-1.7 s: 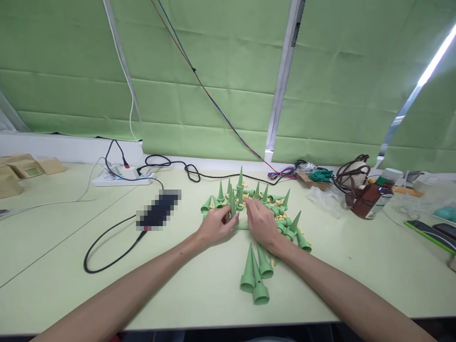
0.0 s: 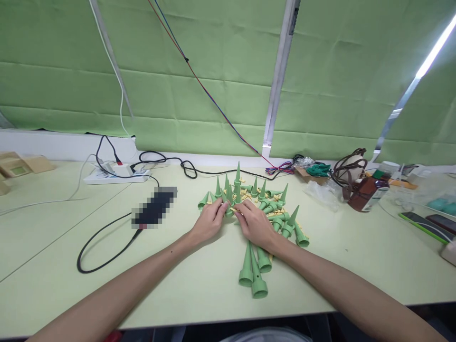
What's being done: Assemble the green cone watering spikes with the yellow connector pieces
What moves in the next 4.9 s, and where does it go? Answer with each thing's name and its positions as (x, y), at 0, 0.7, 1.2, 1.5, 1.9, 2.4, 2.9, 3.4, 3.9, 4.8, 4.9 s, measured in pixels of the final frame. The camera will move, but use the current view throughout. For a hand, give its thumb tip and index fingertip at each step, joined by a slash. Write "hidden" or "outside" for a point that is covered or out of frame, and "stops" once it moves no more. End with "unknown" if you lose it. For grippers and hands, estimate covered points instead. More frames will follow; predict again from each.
left hand: (226, 204)/(223, 214) (230, 208)/(223, 216) (231, 209)/(223, 217) (231, 208)/(222, 216) (232, 210)/(222, 217) (232, 211)/(224, 219) (233, 211)/(228, 218) (232, 209)/(226, 217) (233, 208)/(223, 217) (234, 215)/(230, 218) (234, 215)/(230, 217)

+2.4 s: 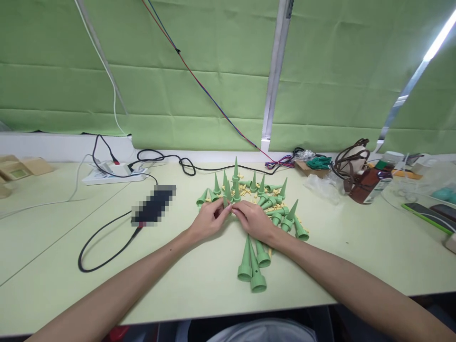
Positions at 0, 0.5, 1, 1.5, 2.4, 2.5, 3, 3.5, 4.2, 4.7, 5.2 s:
green cone watering spike: (227, 198) (227, 198) (226, 202) (225, 203) (227, 205) (227, 205) (227, 204) (228, 207) (227, 203) (227, 205) (228, 207)
left hand: (230, 207)/(222, 216) (230, 207)/(225, 215) (230, 205)/(223, 214) (231, 205)/(221, 214) (232, 211)/(227, 214) (231, 211)/(228, 214) (232, 212)/(230, 214) (234, 213)/(235, 211) stops
right hand: (234, 210)/(230, 213) (235, 208)/(231, 210) (235, 208)/(232, 209) (234, 208)/(232, 210) (236, 207)/(235, 211) (237, 207)/(236, 211) (238, 206)/(237, 212) (238, 203)/(244, 215) (236, 207)/(234, 205) (235, 208)/(237, 212) (238, 207)/(239, 214)

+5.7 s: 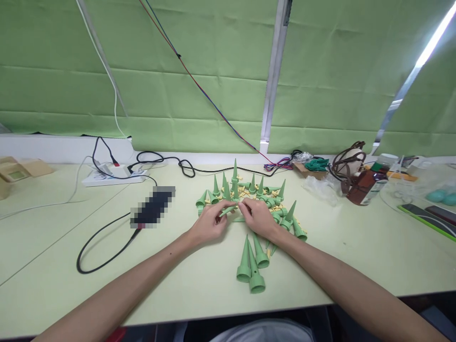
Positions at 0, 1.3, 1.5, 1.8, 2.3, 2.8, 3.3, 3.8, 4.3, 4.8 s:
left hand: (225, 218)/(237, 206) (233, 211)/(229, 206) (233, 212)/(229, 207) (232, 213)/(230, 208) (233, 215)/(229, 202) (228, 202)/(226, 230) (231, 207)/(222, 227) (236, 213)/(228, 219) (235, 216)/(237, 212) (232, 213)/(232, 205)

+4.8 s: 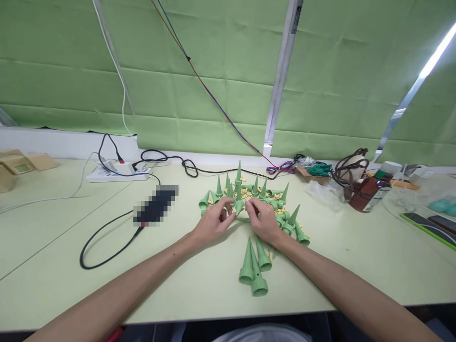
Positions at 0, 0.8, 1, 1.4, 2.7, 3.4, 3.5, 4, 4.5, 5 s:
green cone watering spike: (237, 208) (238, 213) (239, 214) (239, 215) (236, 218) (239, 212) (239, 212) (236, 211) stops
left hand: (235, 214)/(235, 206) (234, 209)/(231, 232) (235, 210)/(233, 229) (238, 214)/(233, 226) (231, 224)/(244, 212) (234, 205)/(229, 219) (235, 206)/(229, 223) (240, 213)/(236, 219) (240, 215)/(236, 215) (238, 215)/(228, 221)

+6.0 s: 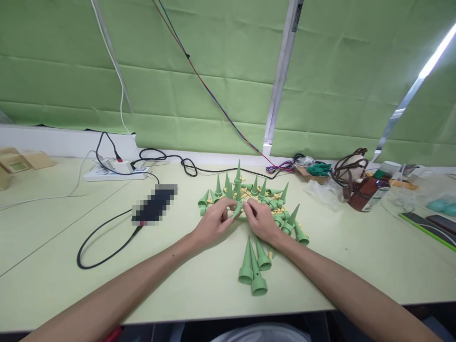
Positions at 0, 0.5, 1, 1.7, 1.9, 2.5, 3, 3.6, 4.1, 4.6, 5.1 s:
small yellow connector: hidden hidden hidden (240, 207) (240, 207) (239, 207) (237, 208) (237, 209) (238, 214) (238, 218) (237, 218)
left hand: (235, 215)/(237, 210) (234, 206)/(231, 225) (241, 219)/(231, 220) (226, 218)/(240, 207) (230, 215)/(234, 203) (237, 209)/(232, 216) (239, 215)/(240, 215) (238, 208)/(235, 216) (237, 207)/(235, 220) stops
right hand: (244, 204)/(251, 214) (245, 203)/(247, 211) (243, 206)/(246, 215) (241, 207)/(250, 218) (242, 207)/(250, 218) (241, 208)/(245, 216) (240, 208)/(249, 218) (238, 210)/(249, 221) (235, 218)/(246, 224) (236, 221)/(244, 226) (235, 222)/(243, 227)

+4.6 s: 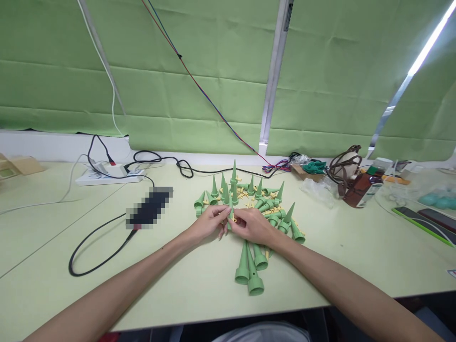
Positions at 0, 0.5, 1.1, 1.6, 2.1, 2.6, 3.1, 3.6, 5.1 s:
green cone watering spike: (231, 214) (231, 214) (230, 214) (230, 215) (231, 217) (228, 210) (223, 204) (218, 202) (220, 207)
small yellow connector: (234, 219) (233, 219) (233, 219) (233, 219) (232, 218) (232, 215) (227, 212) hidden hidden
left hand: (234, 209)/(233, 223) (235, 209)/(232, 224) (235, 211)/(232, 224) (235, 210)/(232, 223) (234, 208)/(232, 224) (234, 207)/(228, 218) (225, 205)/(220, 210) (222, 204)/(218, 209) (223, 202)/(222, 209)
right hand: (232, 221)/(240, 227) (231, 223)/(239, 228) (231, 223)/(240, 231) (231, 222)/(241, 230) (230, 222)/(241, 231) (228, 223)/(243, 230) (237, 209)/(238, 213) (238, 215)/(231, 213) (240, 211)/(235, 211)

